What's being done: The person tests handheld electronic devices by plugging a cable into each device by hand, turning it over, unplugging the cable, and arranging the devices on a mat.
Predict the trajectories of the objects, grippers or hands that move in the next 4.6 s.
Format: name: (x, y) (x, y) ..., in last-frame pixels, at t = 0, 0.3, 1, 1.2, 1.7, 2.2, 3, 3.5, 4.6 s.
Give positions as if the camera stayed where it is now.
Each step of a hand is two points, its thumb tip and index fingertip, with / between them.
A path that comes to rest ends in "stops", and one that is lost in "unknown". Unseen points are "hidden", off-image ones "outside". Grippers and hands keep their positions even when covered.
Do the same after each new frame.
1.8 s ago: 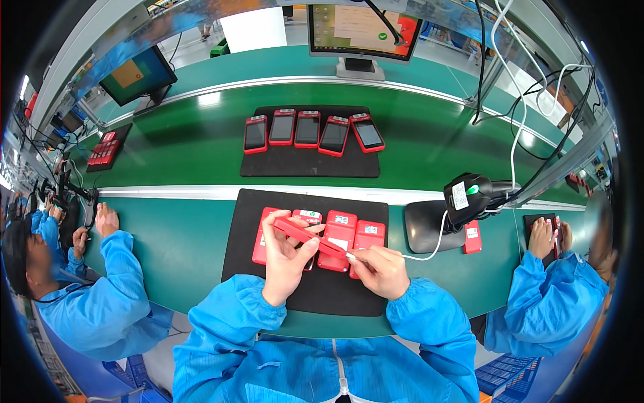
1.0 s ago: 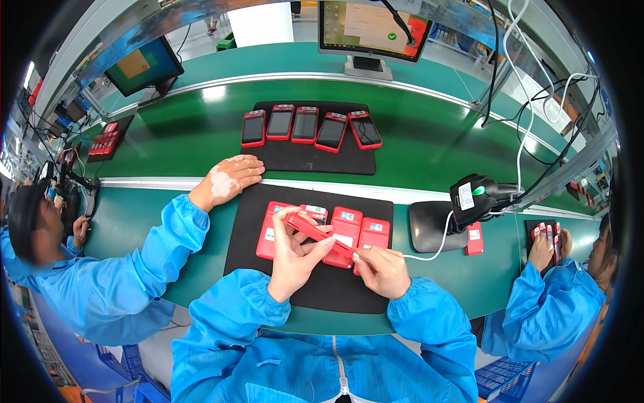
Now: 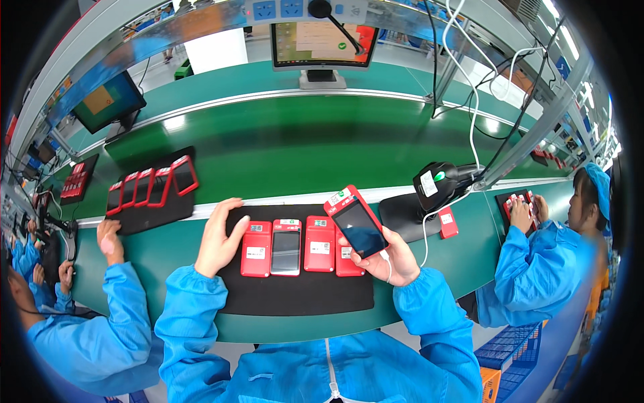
red handheld device: (356, 223) (365, 220) (358, 219) (353, 222) (310, 246) (312, 235) (338, 216) (367, 225) (365, 232)
white cable: (426, 252) (427, 252) (427, 251) (426, 252) (417, 251) (412, 246) (415, 243) (448, 258) (447, 251)
left hand: (246, 220)/(240, 204) (241, 221)/(236, 205) (236, 220)/(233, 209) (236, 220)/(232, 209) (300, 258)/(286, 210) (290, 249)/(283, 207) (241, 221)/(235, 204) (242, 224)/(237, 208) (234, 250)/(243, 218)
right hand: (383, 222)/(351, 219) (394, 220)/(360, 217) (381, 227)/(354, 218) (374, 233)/(349, 220) (318, 272)/(326, 252) (331, 251)/(315, 229) (361, 217)/(331, 211) (367, 247)/(390, 229) (366, 253)/(393, 243)

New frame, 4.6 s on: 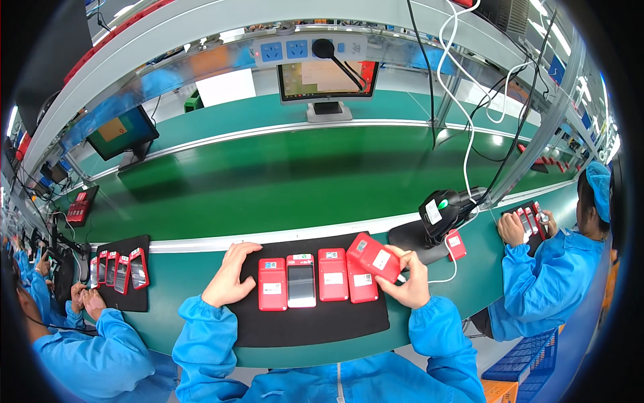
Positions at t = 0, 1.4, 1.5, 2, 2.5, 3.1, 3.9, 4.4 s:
red handheld device: (375, 258) (304, 282) (301, 280) (296, 280) (297, 280) (295, 283) (242, 282) (244, 285)
white cable: (455, 270) (415, 261) (411, 257) (417, 266) stops
left hand: (250, 279)/(259, 249) (298, 306)/(281, 264) (298, 304)/(278, 265) (293, 300)/(269, 258) (293, 300)/(271, 259) (292, 301)/(270, 259) (245, 266)/(252, 253) (275, 286)/(266, 246)
right hand: (378, 278)/(402, 267) (322, 301)/(335, 275) (323, 297)/(335, 269) (324, 299)/(332, 278) (323, 301)/(332, 281) (322, 306)/(330, 283) (337, 282)/(337, 262) (339, 274)/(340, 256)

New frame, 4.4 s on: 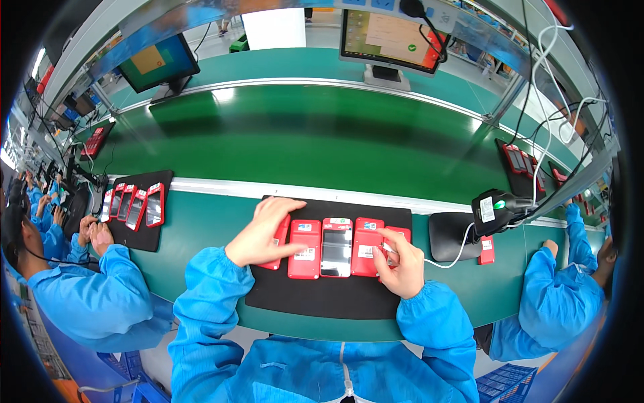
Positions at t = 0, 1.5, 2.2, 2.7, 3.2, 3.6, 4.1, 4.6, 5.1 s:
red handheld device: (336, 247) (345, 217) (344, 221) (357, 237) (416, 231) (437, 228) (424, 234) (367, 248) (353, 254)
white cable: (456, 259) (446, 257) (447, 254) (454, 264) (482, 282) (488, 284) (486, 279) (465, 266) (459, 266)
left hand: (303, 248)/(302, 203) (356, 250)/(319, 199) (353, 254)/(326, 207) (364, 266)/(338, 231) (362, 288)/(361, 258) (364, 297)/(371, 270) (364, 293)/(370, 266) (352, 270)/(336, 226) (346, 276)/(337, 229)
right hand: (374, 249)/(379, 231) (372, 251)/(380, 257) (369, 253)/(374, 259) (375, 249)/(369, 247) (410, 253)/(437, 245) (429, 245)/(453, 245) (418, 253)/(444, 248) (369, 273)/(395, 256) (359, 277)/(381, 257)

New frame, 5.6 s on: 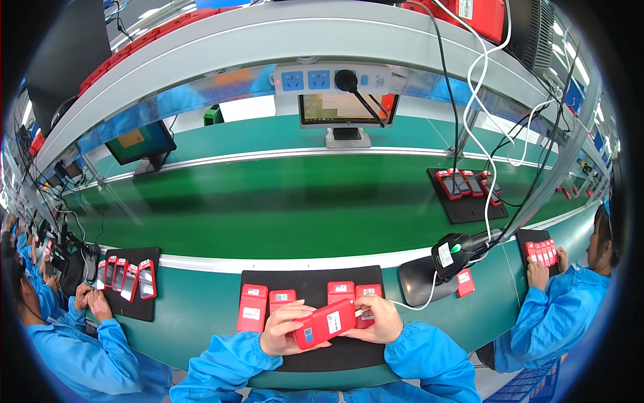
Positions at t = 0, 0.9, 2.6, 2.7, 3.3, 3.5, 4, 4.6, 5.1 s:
red handheld device: (253, 308) (253, 308) (253, 308) (253, 308) (253, 308) (253, 308) (253, 308) (250, 254) (244, 210)
red handheld device: (325, 323) (324, 327) (304, 308) (308, 312) (308, 306) (315, 313) (315, 310) (304, 259) (292, 210)
red handheld device: (282, 302) (282, 302) (282, 302) (282, 302) (282, 302) (282, 302) (282, 302) (277, 262) (268, 213)
red handheld device: (341, 293) (341, 293) (341, 293) (341, 293) (341, 293) (341, 293) (341, 293) (334, 268) (316, 216)
red handheld device: (368, 296) (368, 296) (368, 296) (368, 296) (368, 296) (368, 296) (368, 296) (360, 269) (339, 217)
black mat: (312, 320) (312, 320) (312, 320) (312, 320) (312, 320) (312, 320) (313, 321) (303, 276) (291, 228)
left hand: (328, 345)/(301, 324) (327, 347)/(302, 323) (301, 304)/(296, 274) (308, 309)/(309, 282) (306, 295)/(304, 278) (316, 307)/(308, 285) (344, 375)/(356, 332) (321, 321)/(321, 278) (310, 257)/(298, 221)
right hand: (341, 333)/(356, 304) (339, 339)/(353, 317) (336, 338)/(332, 330) (334, 339)/(329, 329) (332, 338)/(334, 332) (334, 335)/(341, 330) (359, 316)/(370, 321) (355, 318)/(368, 323) (347, 319)/(360, 324)

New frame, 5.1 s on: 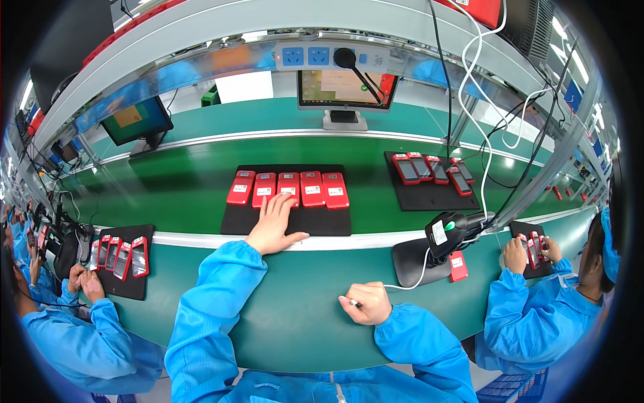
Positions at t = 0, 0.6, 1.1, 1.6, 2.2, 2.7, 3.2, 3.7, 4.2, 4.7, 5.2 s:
red handheld device: (240, 187) (190, 186) stops
red handheld device: (288, 188) (224, 189) stops
red handheld device: (264, 189) (206, 188) stops
red handheld device: (312, 188) (244, 188) stops
red handheld device: (335, 190) (264, 186) stops
black mat: (287, 201) (226, 198) stops
black mat: (431, 180) (431, 180) (431, 180) (432, 181) (379, 189) (305, 239) (271, 273) (263, 308) stops
red handheld device: (404, 168) (404, 168) (404, 168) (409, 165) (347, 170) (259, 224) (224, 256) (215, 278) (210, 274) (219, 250) (301, 256)
red handheld device: (421, 166) (421, 166) (421, 166) (423, 165) (367, 170) (282, 215) (248, 250) (239, 278) stops
red handheld device: (437, 169) (437, 169) (437, 169) (438, 169) (388, 175) (308, 213) (274, 252) (265, 290) stops
red handheld device: (459, 180) (459, 180) (459, 180) (458, 182) (414, 188) (345, 221) (315, 267) (302, 321) stops
red handheld device: (463, 170) (463, 170) (463, 170) (464, 172) (421, 175) (352, 201) (332, 243) (332, 301) stops
left hand: (305, 235)/(294, 199) (320, 230)/(325, 205) (385, 193)/(378, 187) (401, 192)/(384, 178) (333, 201)/(324, 185) (261, 267)/(248, 246) (216, 299)/(207, 264) (203, 306)/(190, 264) (217, 291)/(194, 251) (229, 259)/(199, 223) (311, 260)/(280, 239)
right hand: (340, 298)/(353, 304) (322, 316)/(339, 318) (320, 322)/(334, 321) (325, 318)/(336, 315) (326, 311)/(341, 311) (344, 291)/(354, 294) (362, 270)/(366, 272) (356, 276)/(360, 272) (346, 284)/(352, 276) (342, 283)/(341, 274) (339, 286)/(346, 284)

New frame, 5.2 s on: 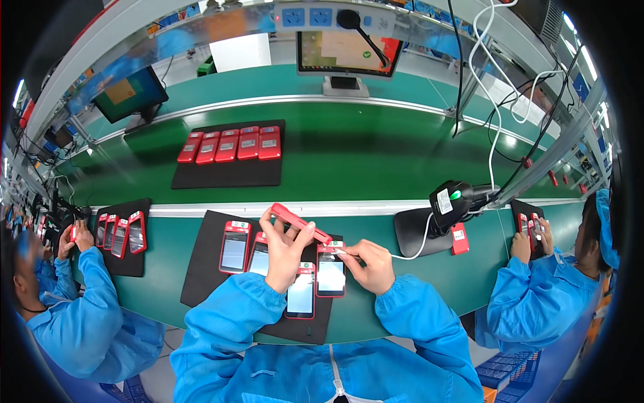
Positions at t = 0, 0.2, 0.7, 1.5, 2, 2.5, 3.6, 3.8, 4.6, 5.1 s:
white cable: (420, 251) (422, 250) (424, 250) (427, 259) (451, 261) (471, 270) (446, 249) (445, 248) (436, 256) (430, 254)
black mat: (262, 277) (262, 277) (262, 277) (262, 277) (270, 277) (273, 278) (321, 261) stops
red handheld device: (301, 224) (307, 232) (312, 237) (336, 242) (384, 229) (409, 225) (367, 207) (371, 205) (339, 243) (327, 264)
red handheld device: (234, 247) (234, 247) (234, 247) (234, 247) (234, 247) (243, 250) (294, 236) stops
red handheld device: (261, 256) (261, 256) (261, 256) (261, 256) (261, 256) (274, 260) (331, 237) stops
red handheld device: (300, 290) (300, 290) (300, 290) (300, 290) (300, 290) (312, 287) (371, 262) stops
red handheld device: (331, 269) (331, 269) (331, 269) (331, 269) (331, 269) (341, 263) (383, 238) stops
left hand: (311, 227)/(279, 206) (317, 238)/(281, 211) (327, 246)/(286, 212) (341, 258)/(317, 213) (232, 300)/(201, 244) (243, 332)/(209, 260) (273, 214)/(260, 192) (270, 219)/(262, 199) (310, 265)/(298, 217) (326, 289)/(313, 243)
right hand: (340, 255)/(346, 253) (341, 257)/(348, 254) (341, 259)/(348, 259) (354, 259)/(353, 255) (389, 247)/(403, 243) (406, 242)/(427, 239) (374, 225)/(393, 219) (382, 219)/(392, 214) (351, 267)/(370, 249) (344, 283)/(357, 260)

